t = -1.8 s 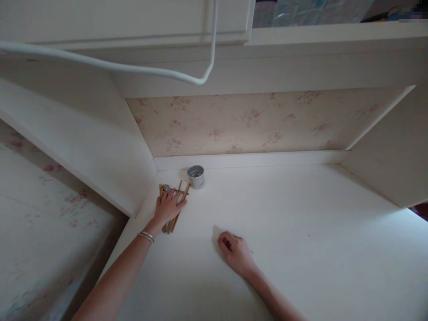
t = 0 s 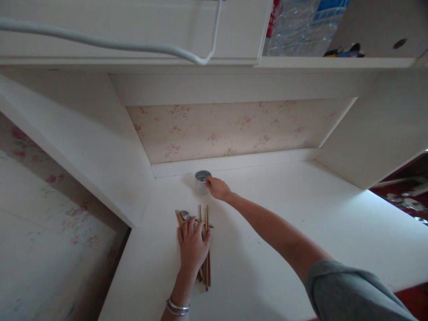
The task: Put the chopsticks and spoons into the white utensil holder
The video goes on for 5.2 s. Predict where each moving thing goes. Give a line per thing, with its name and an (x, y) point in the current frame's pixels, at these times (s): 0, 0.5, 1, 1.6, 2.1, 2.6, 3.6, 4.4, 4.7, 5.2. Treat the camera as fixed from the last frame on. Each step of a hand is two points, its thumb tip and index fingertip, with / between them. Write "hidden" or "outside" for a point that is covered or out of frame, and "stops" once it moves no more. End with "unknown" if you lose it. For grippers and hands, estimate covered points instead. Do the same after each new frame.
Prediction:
white utensil holder cup: (203, 182) (224, 200) (229, 211) (228, 211) (228, 211) (228, 211) (228, 211) (228, 211) (228, 211) (232, 212)
left hand: (207, 231)/(205, 224) (207, 231)/(205, 223) (206, 229)/(204, 222) (203, 228)/(201, 224) (198, 226)/(195, 226) (198, 226)/(195, 225) (206, 233)/(204, 234) (216, 241)/(213, 238) (215, 243)/(211, 244) (213, 241)/(212, 248)
right hand: (206, 183)/(206, 182) (232, 204)/(230, 202) (239, 218)/(234, 212) (279, 237)/(274, 233) (271, 273)/(268, 250) (271, 271)/(268, 249) (252, 247)/(244, 237) (252, 248)/(244, 238) (245, 238)/(246, 221) (229, 223)/(236, 202)

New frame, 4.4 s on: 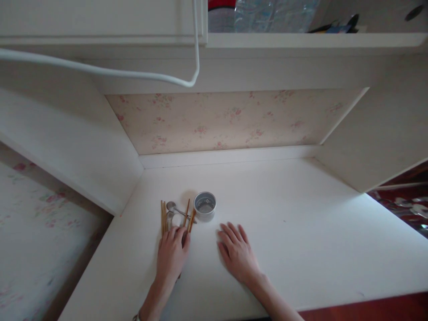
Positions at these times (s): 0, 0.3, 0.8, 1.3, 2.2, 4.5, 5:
white utensil holder cup: (205, 206) (205, 206) (209, 208) (221, 217) (222, 218) hidden hidden
light wooden chopstick: hidden (188, 229) (188, 229) (187, 213) (218, 198) (224, 199) (224, 199)
dark brown wooden chopstick: hidden hidden (190, 241) (190, 241) (190, 241) (189, 238) (185, 226)
left hand: (188, 235)/(187, 231) (187, 236)/(184, 236) (185, 234)/(185, 240) (188, 208)/(190, 206) (221, 198)/(222, 198) unknown
right hand: (222, 244)/(217, 233) (217, 233)/(222, 217) (203, 218)/(213, 198) (215, 228)/(225, 208) (216, 230)/(224, 208) (178, 247)/(186, 252) (186, 228)/(186, 224)

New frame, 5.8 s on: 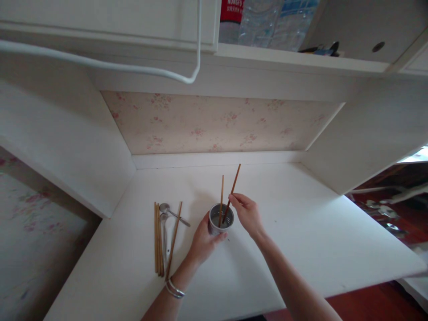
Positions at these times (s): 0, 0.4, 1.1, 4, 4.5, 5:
dark brown wooden chopstick: (232, 193) (225, 200) stops
brown wooden chopstick: (174, 240) (174, 240) (174, 240) (179, 215) (177, 237) (189, 212)
right hand: (231, 195)/(228, 198) (227, 202)/(221, 205) (226, 197)/(222, 201) (216, 233)/(224, 211) stops

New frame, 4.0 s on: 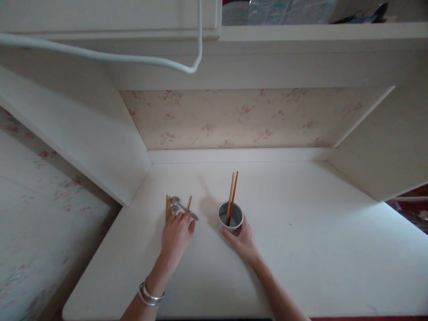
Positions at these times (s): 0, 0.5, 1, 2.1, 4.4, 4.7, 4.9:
white utensil holder cup: (230, 218) (230, 218) (229, 218) (231, 219) (228, 220) (223, 224) (228, 221)
brown wooden chopstick: (187, 209) (184, 229) (196, 206) (227, 197) (228, 200) stops
tan wooden chopstick: (167, 210) (167, 210) (167, 210) (167, 210) (160, 226) (225, 186) (255, 186)
left hand: (193, 220)/(192, 219) (188, 217)/(184, 219) (198, 198)/(198, 203) (228, 197)/(227, 197) (235, 237)/(229, 212) (233, 233)/(227, 209) (237, 238)/(230, 210)
right hand: (223, 229)/(232, 209) (222, 230)/(233, 209) (223, 231)/(233, 208) (224, 230)/(232, 208) (161, 233)/(166, 235) (214, 202)/(213, 200) (252, 188)/(246, 189)

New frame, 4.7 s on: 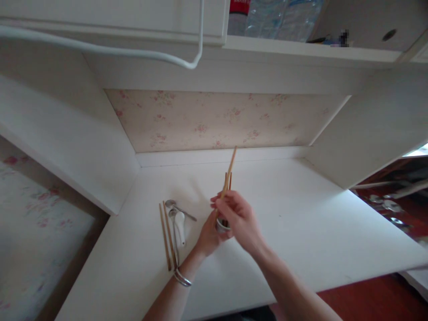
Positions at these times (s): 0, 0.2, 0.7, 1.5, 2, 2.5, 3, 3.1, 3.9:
tan wooden chopstick: (227, 184) (252, 182) (233, 197) stops
pale wooden chopstick: (165, 236) (165, 236) (165, 236) (165, 236) (165, 236) (168, 235) (174, 214) (189, 206) (227, 198)
left hand: (234, 229)/(225, 207) (238, 233)/(229, 208) (237, 232)/(228, 208) (238, 232)/(229, 207) (224, 242)/(215, 220) (166, 226)/(162, 234) (170, 211)/(170, 208) (182, 207)/(182, 200) (224, 201)/(227, 198)
right hand: (219, 200)/(216, 199) (251, 185)/(244, 186) (233, 203)/(226, 204) (233, 208)/(232, 197) (223, 230)/(230, 208) stops

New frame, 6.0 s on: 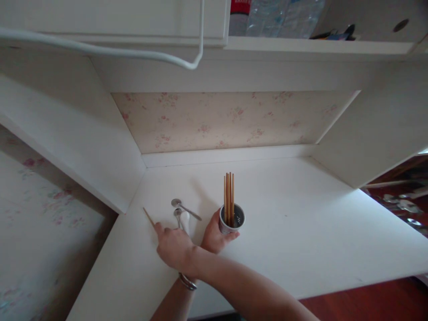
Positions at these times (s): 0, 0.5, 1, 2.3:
golden wooden chopstick: (163, 237) (248, 185) (240, 195) (238, 199)
right hand: (163, 243)/(158, 225) (243, 199)/(238, 196) (239, 202)/(233, 204) (237, 207)/(235, 198)

